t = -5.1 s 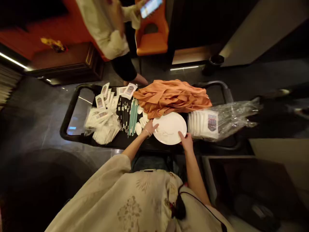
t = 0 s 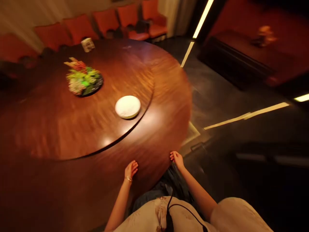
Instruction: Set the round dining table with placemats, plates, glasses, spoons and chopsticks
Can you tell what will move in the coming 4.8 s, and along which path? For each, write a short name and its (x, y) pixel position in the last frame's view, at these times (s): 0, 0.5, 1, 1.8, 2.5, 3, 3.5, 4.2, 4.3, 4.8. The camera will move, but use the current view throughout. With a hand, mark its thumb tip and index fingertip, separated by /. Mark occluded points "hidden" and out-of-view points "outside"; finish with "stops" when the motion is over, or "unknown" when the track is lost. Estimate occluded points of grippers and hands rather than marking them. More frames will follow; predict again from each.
right hand: (171, 150)/(170, 154) outside outside outside outside outside outside unknown

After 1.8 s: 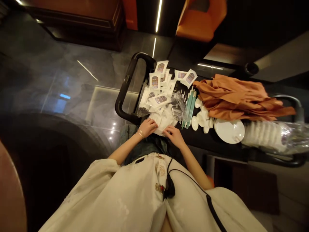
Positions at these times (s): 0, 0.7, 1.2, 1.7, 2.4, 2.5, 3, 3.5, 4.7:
bunch of slim white paper packets: hidden hidden hidden (169, 116) (197, 110) (202, 110) (116, 144) (81, 170) (95, 170)
left hand: (155, 127)/(157, 127) (166, 109)/(166, 98) (166, 111)/(163, 101) (165, 112)/(163, 102) (179, 120)/(181, 118) (183, 122)/(184, 120) (117, 143)/(122, 134) (82, 171)/(83, 159) (106, 172)/(94, 158)
right hand: (165, 128)/(163, 131) (174, 110)/(169, 107) (170, 118)/(169, 114) (170, 115)/(169, 113) unknown

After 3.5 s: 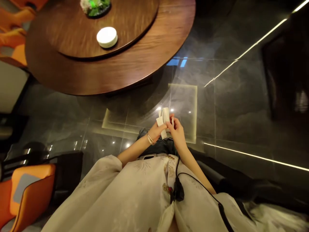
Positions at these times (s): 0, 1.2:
bunch of slim white paper packets: (165, 122) (173, 139)
left hand: (170, 126)/(173, 117) (180, 154)/(178, 128)
right hand: (166, 122)/(167, 119) (168, 141)/(168, 133)

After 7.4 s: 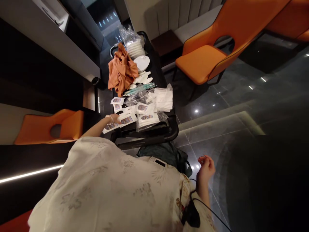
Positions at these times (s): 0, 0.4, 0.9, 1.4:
bunch of printed wet wipe packets: hidden (170, 125) (224, 155) (235, 158)
right hand: (206, 157)/(204, 157) (189, 128)/(189, 123) (234, 167)/(231, 161) (239, 168)/(237, 161)

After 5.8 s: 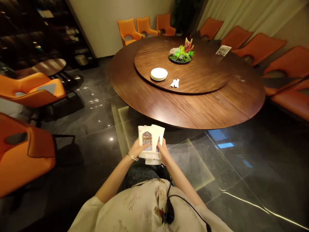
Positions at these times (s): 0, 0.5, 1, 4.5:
bunch of printed wet wipe packets: (151, 140) (177, 104) (193, 88) hidden
left hand: (149, 143)/(145, 134) (178, 109)/(172, 103) (188, 87)/(186, 85) unknown
right hand: (155, 140)/(158, 136) (181, 101)/(179, 101) (195, 83)/(192, 86) outside

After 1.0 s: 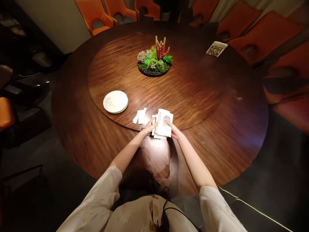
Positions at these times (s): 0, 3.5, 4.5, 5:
right hand: (163, 122)/(160, 121) outside outside outside

